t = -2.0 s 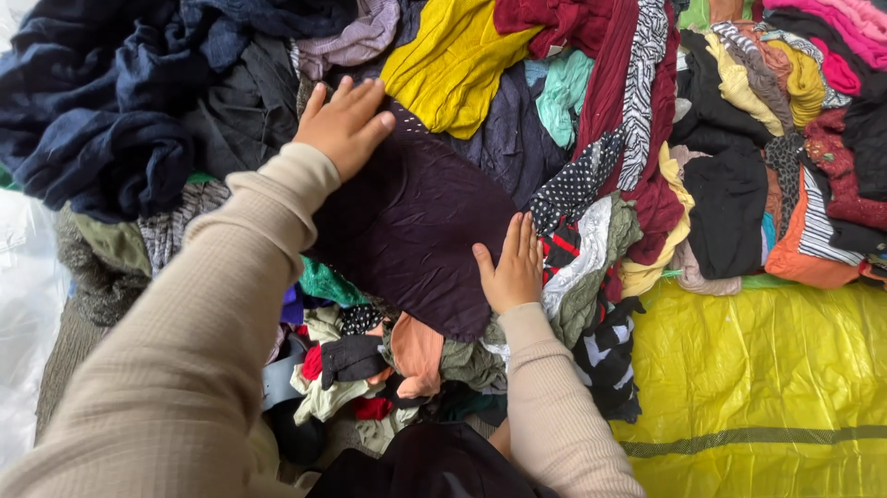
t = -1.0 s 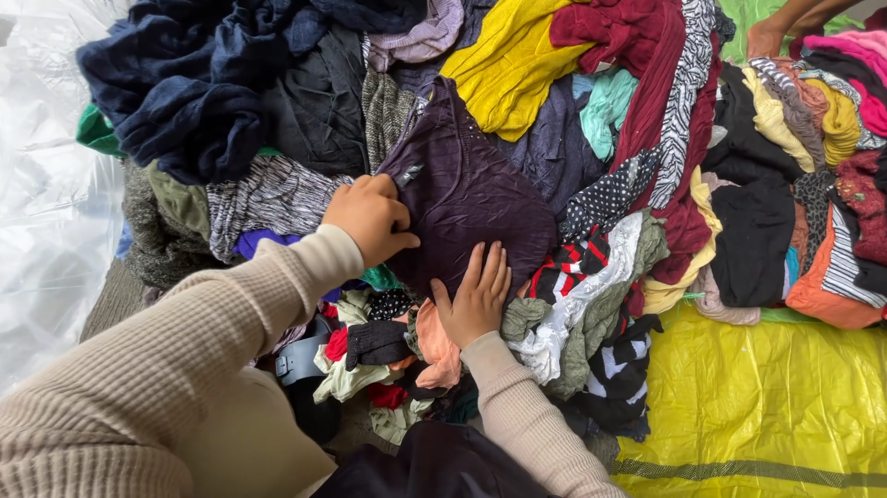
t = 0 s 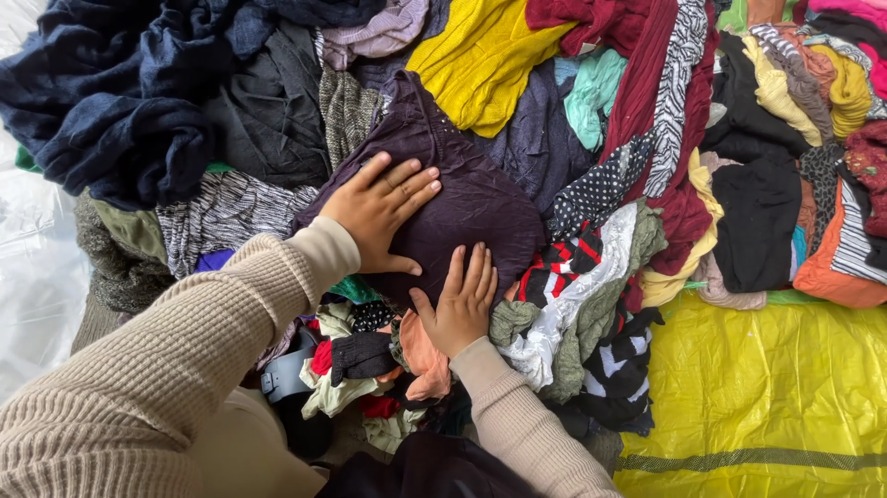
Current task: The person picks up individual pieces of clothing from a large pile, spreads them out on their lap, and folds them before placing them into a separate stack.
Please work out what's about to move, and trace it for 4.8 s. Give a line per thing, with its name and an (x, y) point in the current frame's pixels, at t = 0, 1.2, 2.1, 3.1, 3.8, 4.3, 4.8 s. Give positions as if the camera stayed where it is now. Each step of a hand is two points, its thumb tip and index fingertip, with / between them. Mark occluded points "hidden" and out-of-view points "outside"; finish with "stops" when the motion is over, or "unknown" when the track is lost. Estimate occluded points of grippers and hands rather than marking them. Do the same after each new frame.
dark purple top: (443, 202) (433, 203) (431, 211) (454, 216) (782, 403) (858, 485) (753, 395)
left hand: (419, 274)/(437, 179) (372, 288)/(409, 209) (341, 247)/(311, 212) (297, 222)/(291, 190) (313, 217)/(283, 214) unknown
right hand: (411, 291)/(460, 247) (412, 298)/(461, 253) (535, 248)/(541, 249) (541, 249)/(528, 244) (886, 437)/(860, 399) outside outside

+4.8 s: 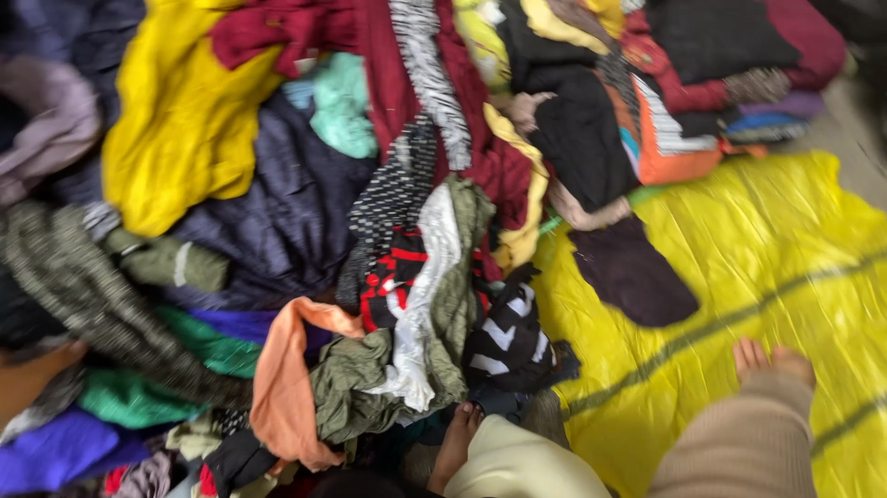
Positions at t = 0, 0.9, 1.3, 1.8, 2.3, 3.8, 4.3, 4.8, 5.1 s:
mustard yellow long-sleeve shirt: (187, 111) (187, 111) (164, 54) (61, 245) (178, 268) (164, 121) (250, 177) (268, 47) (257, 142)
left hand: (84, 339)/(42, 326) (189, 286)/(142, 278) (202, 270)/(158, 273) (190, 217)/(261, 233) (209, 243)/(213, 194) unknown
right hand: (783, 356)/(769, 343) (287, 199)/(277, 188) (252, 127)/(242, 111) (199, 398)/(209, 386) (247, 285)/(262, 177) outside (635, 1)/outside (537, 184)/(516, 169) (339, 348)/(332, 327)

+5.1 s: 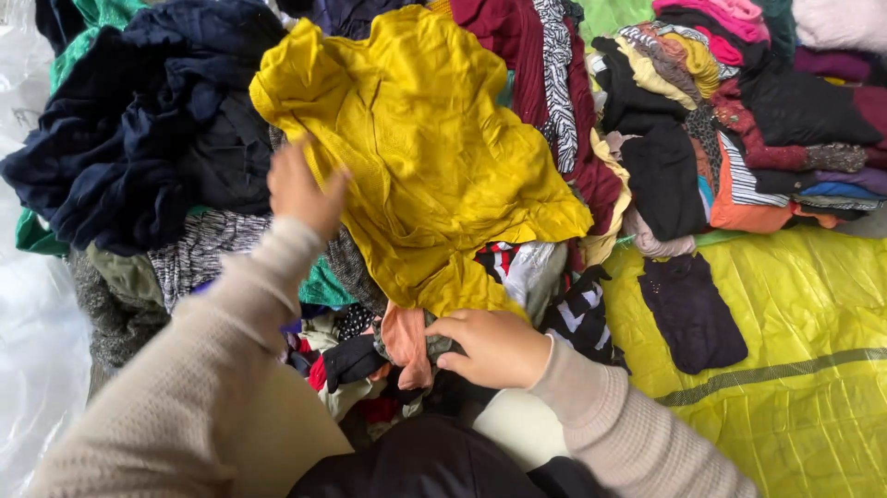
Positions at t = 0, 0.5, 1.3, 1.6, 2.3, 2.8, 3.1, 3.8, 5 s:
mustard yellow long-sleeve shirt: (423, 159) (426, 182) (385, 218) (365, 215) (366, 223) (375, 257) (375, 270) (400, 275) (419, 344)
left hand: (342, 166)/(308, 140) (358, 262)/(366, 262) (193, 181)/(182, 162) (138, 178)/(102, 170) (130, 198)/(104, 172) (229, 223)/(197, 175) (251, 223)/(243, 210) (305, 203)/(292, 191) (112, 167)/(126, 197)
right hand: (439, 355)/(431, 335) (468, 302)/(468, 285) (513, 273)/(517, 240) (521, 269)/(514, 238) (550, 275)/(541, 274) (484, 268)/(483, 264) (450, 172)/(450, 133) (546, 219)/(562, 207) (753, 223)/(678, 216)

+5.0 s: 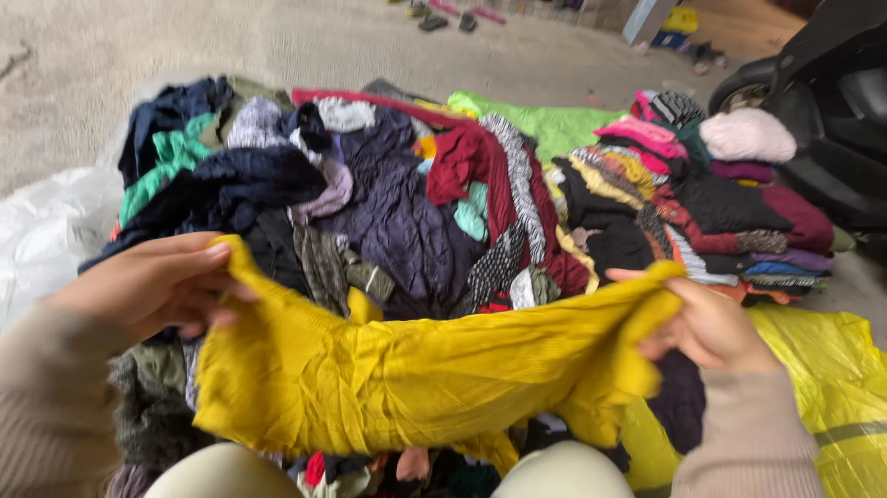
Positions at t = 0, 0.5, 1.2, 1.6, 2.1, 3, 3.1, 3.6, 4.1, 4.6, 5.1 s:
mustard yellow long-sleeve shirt: (430, 373) (435, 49) (423, 304) (419, 298) (427, 300) (422, 344) (419, 346) (416, 323) (430, 387) (415, 357) (416, 368)
right hand: (658, 274)/(613, 276) (790, 11)/outside (532, 384)/(537, 364) (541, 396)/(554, 384) (545, 400)/(557, 382) (486, 245)/(477, 223) (476, 252)/(473, 214) (519, 241)/(521, 225) (510, 338)/(507, 329) (522, 331)/(518, 317) (522, 334)/(519, 323)

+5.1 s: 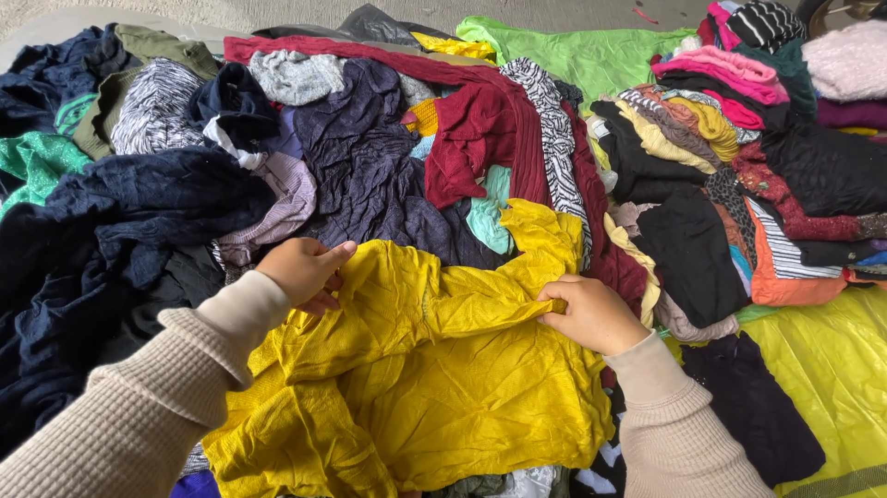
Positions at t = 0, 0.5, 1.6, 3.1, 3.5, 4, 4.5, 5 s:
mustard yellow long-sleeve shirt: (423, 360) (438, 363) (430, 289) (407, 282) (406, 265) (383, 265) (381, 261) (380, 279)
left hand: (357, 246)/(342, 268) (369, 301)/(387, 242) (371, 22)/outside (291, 320)/(275, 262) (265, 325)/(247, 330) (226, 307)/(188, 311) (279, 391)/(298, 374) (218, 313)/(180, 321)
right hand: (546, 317)/(542, 302) (547, 324)/(542, 310) (541, 154)/(550, 132) (532, 371)/(549, 324) (536, 349)/(568, 325) (540, 349)/(564, 340) (540, 366)/(547, 356) (562, 333)/(556, 349)

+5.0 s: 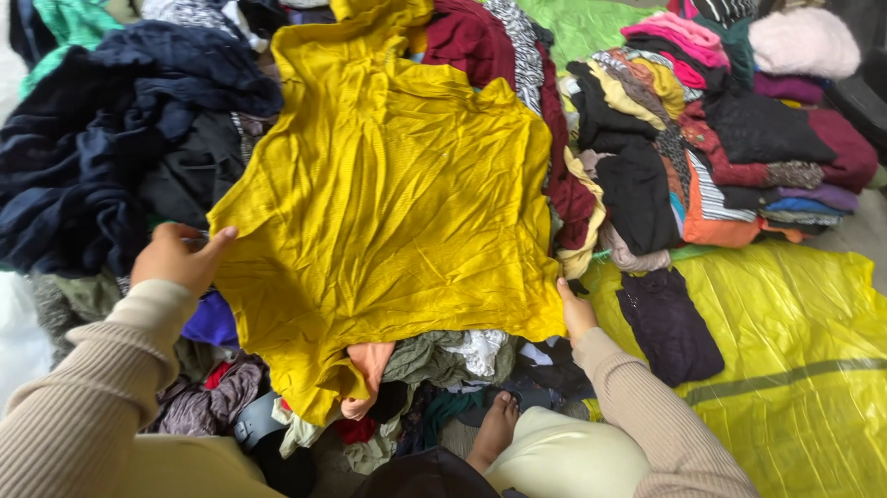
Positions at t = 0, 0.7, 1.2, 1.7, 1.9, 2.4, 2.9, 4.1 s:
mustard yellow long-sleeve shirt: (392, 214) (380, 214) (404, 225) (378, 244) (384, 253) (405, 260) (418, 244) (370, 245)
left hand: (235, 231)/(193, 240) (207, 242)/(195, 191) (321, 138)/(272, 86) (212, 82)/(206, 83) (221, 98)/(207, 90) (296, 93)/(275, 89) (372, 151)/(367, 110) (313, 330)/(315, 251)
right hand: (560, 278)/(551, 296) (559, 299)/(568, 294) (541, 194)/(565, 184) (564, 172)/(589, 165) (577, 165)/(581, 167) (574, 180)/(588, 171) (551, 171)/(570, 149) (495, 357)/(533, 309)

